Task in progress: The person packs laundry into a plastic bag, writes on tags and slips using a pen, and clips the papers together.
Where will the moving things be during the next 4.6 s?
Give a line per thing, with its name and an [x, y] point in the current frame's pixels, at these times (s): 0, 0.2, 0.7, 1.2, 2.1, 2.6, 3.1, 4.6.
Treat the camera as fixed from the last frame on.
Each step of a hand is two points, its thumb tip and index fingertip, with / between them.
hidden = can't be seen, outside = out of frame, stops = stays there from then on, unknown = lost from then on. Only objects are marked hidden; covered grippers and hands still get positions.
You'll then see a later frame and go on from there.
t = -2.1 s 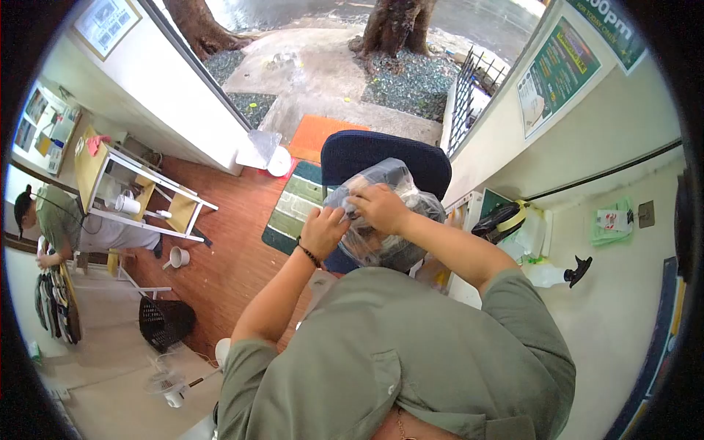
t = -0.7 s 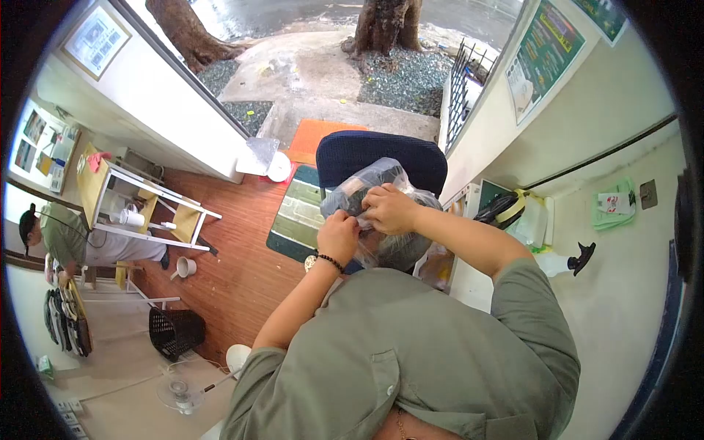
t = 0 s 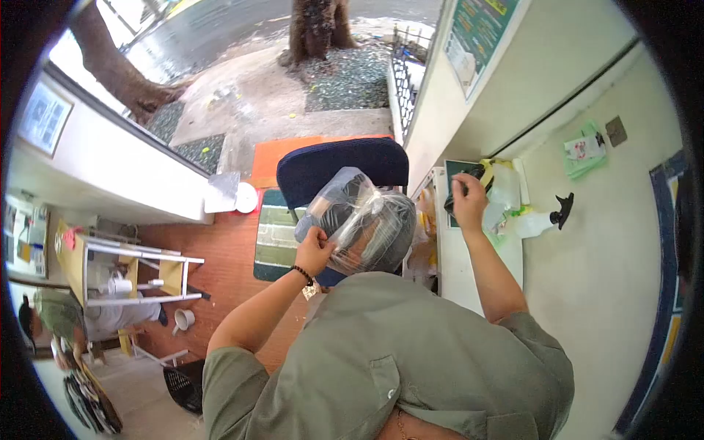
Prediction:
left hand: [333, 244]/[322, 239] [333, 243]/[323, 238] [332, 242]/[324, 237] [333, 241]/[329, 239] [328, 208]/[326, 207] [327, 218]/[322, 217] [341, 228]/[330, 199] [347, 248]/[342, 215]
right hand: [453, 184]/[456, 179] [481, 195]/[484, 195] [473, 200]/[472, 205] [451, 230]/[450, 234] [346, 227]/[349, 229] [347, 234]/[364, 229] [450, 208]/[460, 206] [413, 238]/[418, 243]

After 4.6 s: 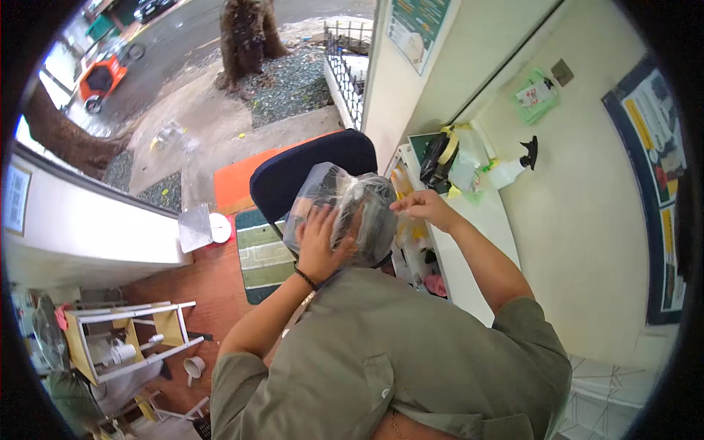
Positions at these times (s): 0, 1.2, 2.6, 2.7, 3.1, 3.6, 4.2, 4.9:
clear plastic bag of laundry: [342, 217] [338, 222] [334, 219] [333, 219] [334, 217] [339, 213] [337, 217] [321, 257]
left hand: [347, 239]/[334, 210] [322, 257]/[319, 255] [320, 244]/[316, 237] [319, 243]/[314, 234] [331, 243]/[319, 215] [345, 217]/[341, 190] [340, 228]/[333, 201] [275, 248]/[295, 258]
right hand: [406, 212]/[412, 215] [330, 241]/[335, 226] [336, 216]/[331, 201] [334, 215]/[330, 199] [334, 199]/[341, 188] [368, 194]/[375, 172] [360, 205]/[371, 181] [320, 285]/[323, 259]

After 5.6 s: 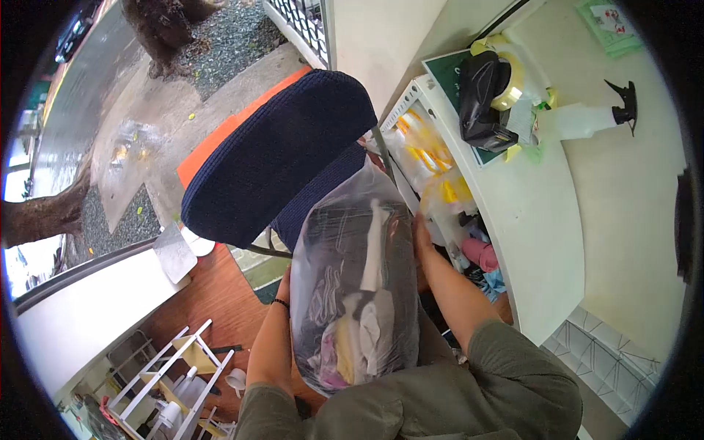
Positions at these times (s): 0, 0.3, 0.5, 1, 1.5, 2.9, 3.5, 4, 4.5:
clear plastic bag of laundry: [355, 280] [359, 279] [367, 270] [344, 265] [350, 299] [363, 336] [377, 348] [370, 357] [354, 372]
left hand: [287, 263]/[307, 263] [291, 260]/[307, 259] [282, 258]/[305, 251] [235, 244]/[269, 219] [302, 273]/[262, 234] [314, 319]/[301, 296] [336, 344]/[324, 329] [331, 347]/[322, 338] [332, 358]/[308, 348]
right hand: [412, 208]/[401, 206] [399, 241]/[386, 237] [417, 246]/[402, 238] [392, 220]/[378, 205] [402, 241]/[396, 194] [475, 144]/[481, 133] [510, 129]/[501, 138] [476, 190]/[476, 192] [326, 317]/[317, 316]

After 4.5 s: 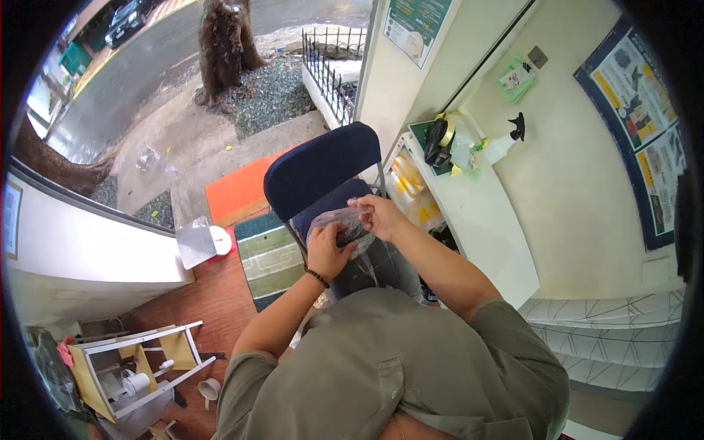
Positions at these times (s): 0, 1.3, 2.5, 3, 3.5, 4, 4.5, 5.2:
clear plastic bag of laundry: [365, 255] [358, 243] [351, 203] [349, 202] [350, 203] [354, 207] stops
left hand: [352, 245]/[343, 228] [342, 225]/[336, 204] [368, 225]/[365, 216] [359, 222]/[359, 214] [357, 235]/[361, 227] [358, 242]/[365, 234] stops
right hand: [359, 201]/[354, 204] [352, 239]/[364, 242] [379, 219]/[380, 211] [376, 230]/[375, 227] [374, 225]/[377, 218] [432, 155]/[437, 153] [448, 148]/[447, 153] [415, 192]/[412, 192]

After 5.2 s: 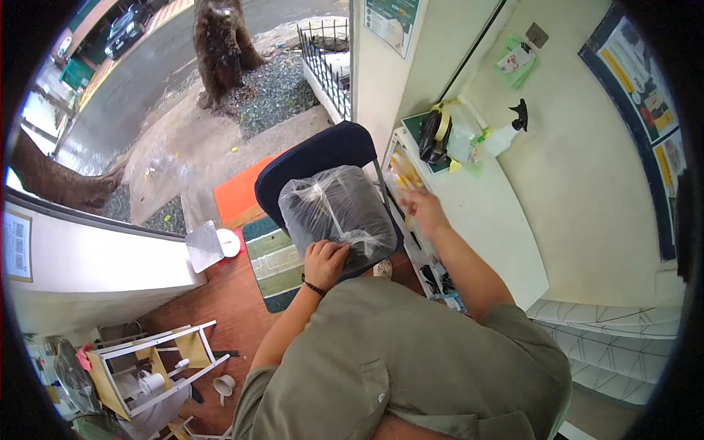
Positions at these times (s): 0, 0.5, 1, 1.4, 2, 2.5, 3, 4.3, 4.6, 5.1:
clear plastic bag of laundry: [336, 218] [332, 222] [332, 223] [333, 222] [338, 221] [361, 227] [385, 237] [391, 257] [374, 268] [439, 248]
left hand: [345, 255]/[348, 246] [343, 260]/[345, 251] [342, 257]/[345, 238] [340, 252]/[347, 237] [333, 242]/[335, 224] [334, 203]/[312, 191] [390, 253]/[387, 222] [314, 218]/[330, 219] [285, 242]/[294, 249] [352, 193]/[350, 189]
right hand: [404, 195]/[401, 195] [348, 240]/[352, 245] [352, 255]/[354, 259] [358, 264]/[360, 268] [388, 264]/[394, 264] [405, 211]/[405, 214] [450, 239]/[437, 242] [449, 256]/[443, 256] [435, 259]/[431, 258] [497, 326]/[499, 324]

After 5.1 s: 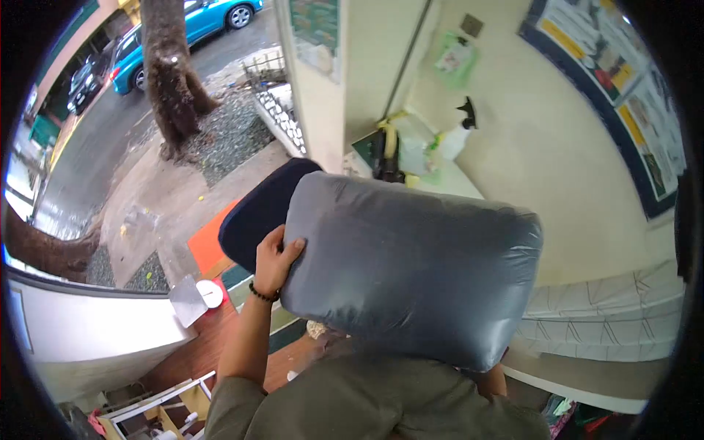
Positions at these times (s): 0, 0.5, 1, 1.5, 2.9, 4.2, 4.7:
clear plastic bag of laundry: [409, 267] [496, 249] [532, 255] [524, 240] [518, 229] stops
white spray bottle with black trigger: [453, 141] [453, 141] [453, 141] [453, 141] [453, 141] [472, 155] [459, 140]
small pad of white paper slips: [412, 158] [412, 158] [412, 158] [412, 158] [444, 170] [469, 169] [469, 169]
left hand: [301, 239]/[300, 233] [479, 207]/[460, 188] [504, 201]/[498, 172] [512, 216]/[520, 185] [435, 198]/[446, 178] [477, 169]/[472, 145] [440, 152]/[435, 119]
right hand: [489, 327]/[491, 324] [525, 309]/[529, 305] [618, 298]/[629, 295] [553, 226]/[565, 214] [547, 206]/[554, 198] stops

